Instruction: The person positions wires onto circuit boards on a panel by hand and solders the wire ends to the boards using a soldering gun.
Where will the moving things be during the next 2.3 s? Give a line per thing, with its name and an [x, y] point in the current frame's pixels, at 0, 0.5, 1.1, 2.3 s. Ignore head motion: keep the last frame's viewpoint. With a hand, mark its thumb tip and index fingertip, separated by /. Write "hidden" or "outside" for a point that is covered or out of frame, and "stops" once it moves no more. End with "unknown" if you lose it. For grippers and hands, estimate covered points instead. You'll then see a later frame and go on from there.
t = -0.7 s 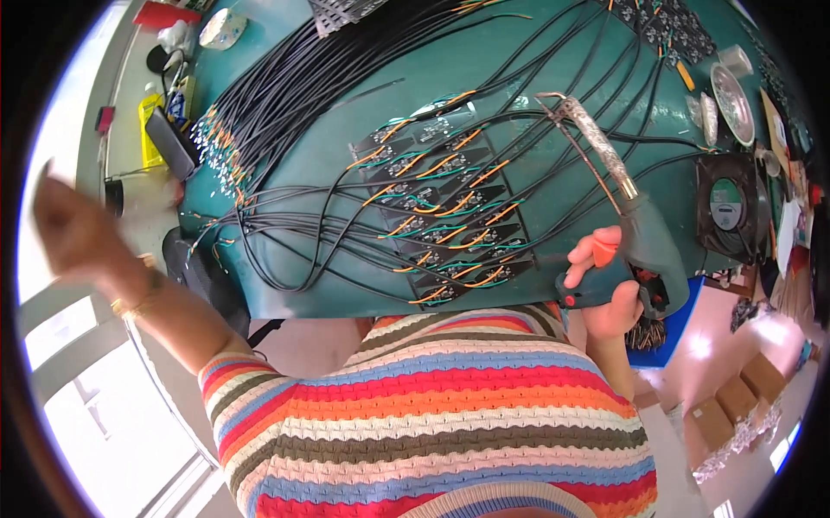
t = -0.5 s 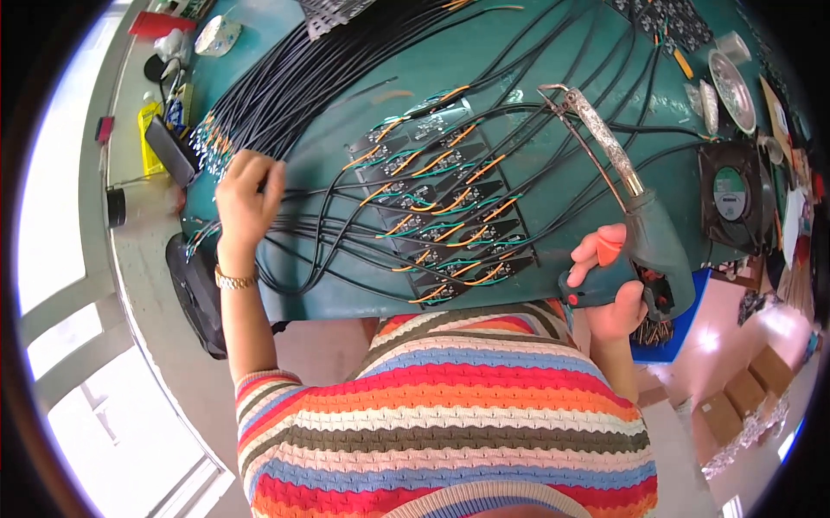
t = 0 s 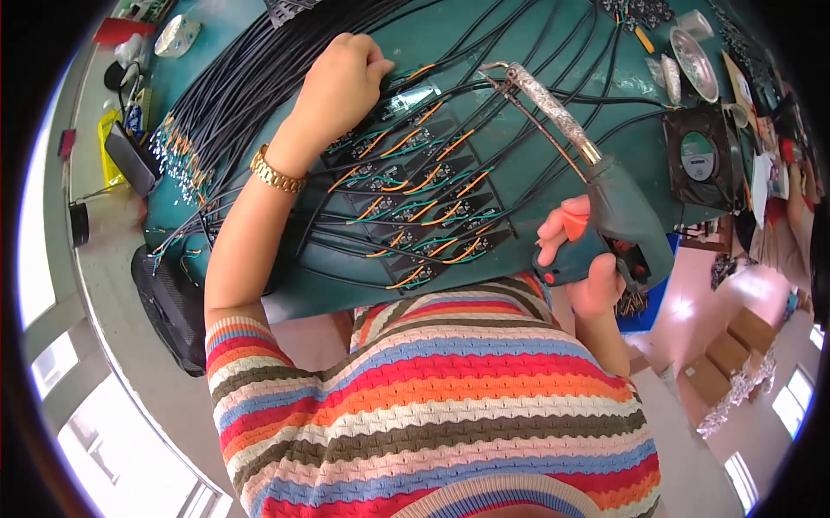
dark green soldering gun: [615, 205] [585, 181] [535, 164] [531, 168]
black cable with green and orange wire ends: [386, 83] [391, 98] stops
left hand: [386, 58]/[373, 60] [386, 107]/[382, 100] stops
right hand: [614, 264]/[566, 200] [583, 242]/[539, 181] [503, 221]/[504, 198] [498, 222]/[505, 203]

